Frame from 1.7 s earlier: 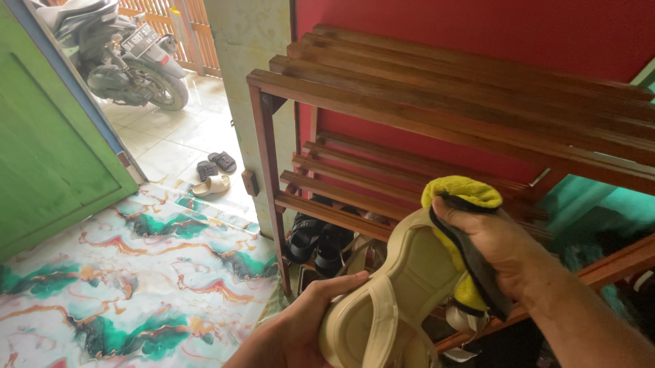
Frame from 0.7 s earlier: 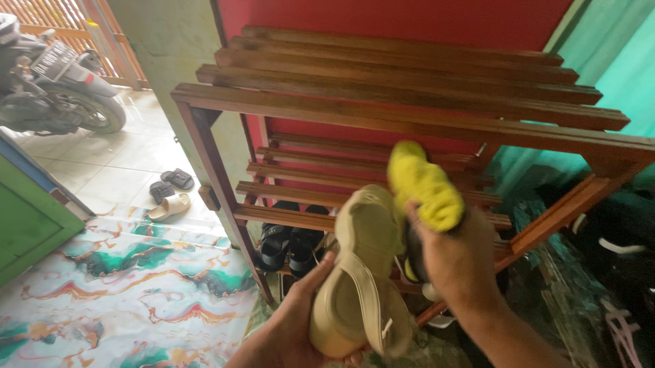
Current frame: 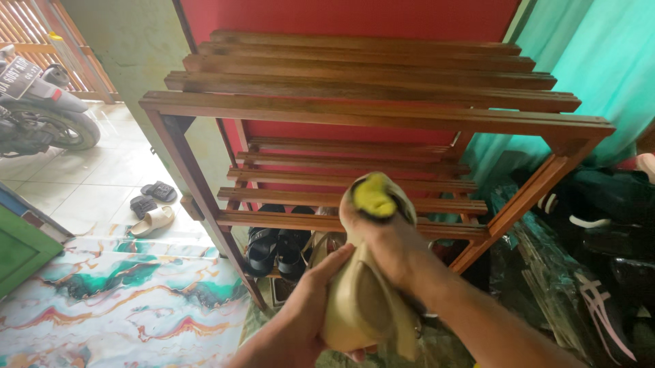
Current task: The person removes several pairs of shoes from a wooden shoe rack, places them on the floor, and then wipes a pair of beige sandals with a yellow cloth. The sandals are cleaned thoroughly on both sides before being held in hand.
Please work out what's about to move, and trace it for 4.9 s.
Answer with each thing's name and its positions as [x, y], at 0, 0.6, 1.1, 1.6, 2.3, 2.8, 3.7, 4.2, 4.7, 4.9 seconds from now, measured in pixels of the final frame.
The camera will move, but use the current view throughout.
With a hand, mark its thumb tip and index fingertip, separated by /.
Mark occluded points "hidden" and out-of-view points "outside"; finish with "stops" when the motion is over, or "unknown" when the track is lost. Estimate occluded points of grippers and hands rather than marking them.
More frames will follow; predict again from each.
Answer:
beige heeled sandal: [363, 274] [357, 254] [350, 218] [346, 217] [338, 225] [340, 204] [339, 200] [333, 195] [319, 216] [341, 218]
yellow and grey cloth: [375, 199] [351, 190] [382, 266] [382, 229] [362, 241] [350, 234] [337, 241] [331, 236] [449, 180] [388, 187]
left hand: [345, 247]/[379, 283] [335, 224]/[374, 253] [322, 211]/[357, 228] [321, 204]/[360, 226] [324, 223]/[340, 241] [319, 212]/[357, 218] [318, 211]/[340, 206] [319, 203]/[349, 198] [289, 207]/[342, 225] [309, 208]/[354, 230]
right hand: [352, 212]/[348, 239] [338, 215]/[339, 204] [358, 255]/[351, 268] [360, 247]/[362, 238] [348, 206]/[347, 228] [327, 258]/[313, 223] [320, 251]/[311, 230] [338, 244]/[314, 209] [520, 99]/[483, 115] [387, 169]/[371, 193]

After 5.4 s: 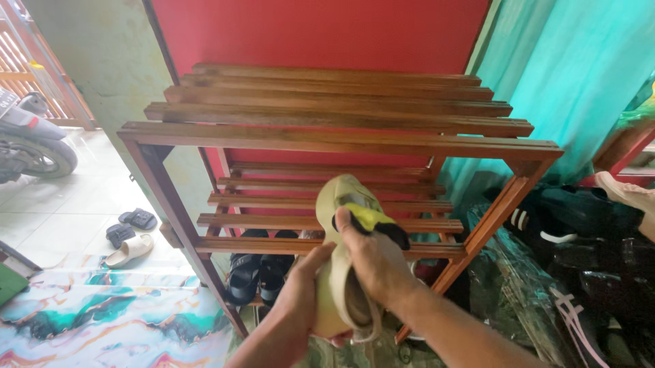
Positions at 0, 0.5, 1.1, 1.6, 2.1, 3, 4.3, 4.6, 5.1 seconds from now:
beige heeled sandal: [343, 258] [328, 241] [332, 235] [334, 275] [327, 286] [319, 272] [316, 241] [312, 245] [335, 260]
yellow and grey cloth: [374, 222] [366, 238] [373, 283] [383, 287] [377, 280] [342, 272] [416, 208] [384, 229] [377, 232]
left hand: [326, 240]/[355, 270] [316, 229]/[339, 264] [322, 234]/[308, 265] [327, 244]/[317, 230] [330, 244]/[333, 234] [321, 225]/[324, 221] [301, 244]/[290, 234] [325, 252]/[312, 234] [335, 260]/[315, 240]
right hand: [327, 221]/[330, 215] [358, 226]/[336, 248] [342, 242]/[337, 256] [348, 236]/[337, 244] [352, 217]/[340, 245] [325, 241]/[332, 245] [454, 149]/[424, 167] [317, 219]/[305, 215] [339, 206]/[321, 199]

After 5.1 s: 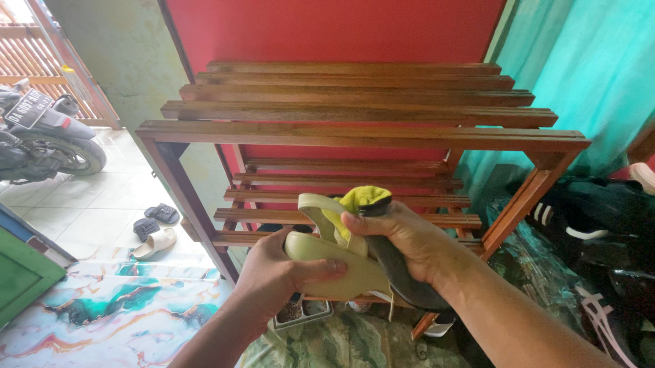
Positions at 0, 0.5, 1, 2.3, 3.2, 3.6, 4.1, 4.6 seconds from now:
beige heeled sandal: [343, 264] [355, 264] [357, 259] [325, 240] [330, 233] [321, 247] [326, 247] [323, 235]
yellow and grey cloth: [384, 237] [402, 236] [437, 212] [430, 245] [472, 203] [356, 254] [370, 269] [346, 255]
left hand: [341, 264]/[324, 243] [339, 264]/[324, 245] [323, 258]/[315, 236] [314, 262]/[283, 208] [325, 260]/[294, 210] [344, 271]/[317, 222] [344, 279]/[309, 228] [320, 253]/[292, 220]
right hand: [345, 211]/[329, 202] [356, 200]/[347, 206] [404, 181]/[399, 183] [420, 218]/[408, 220] [513, 144]/[482, 160] [364, 221]/[334, 246] [361, 222]/[340, 242] [348, 238]/[329, 244]

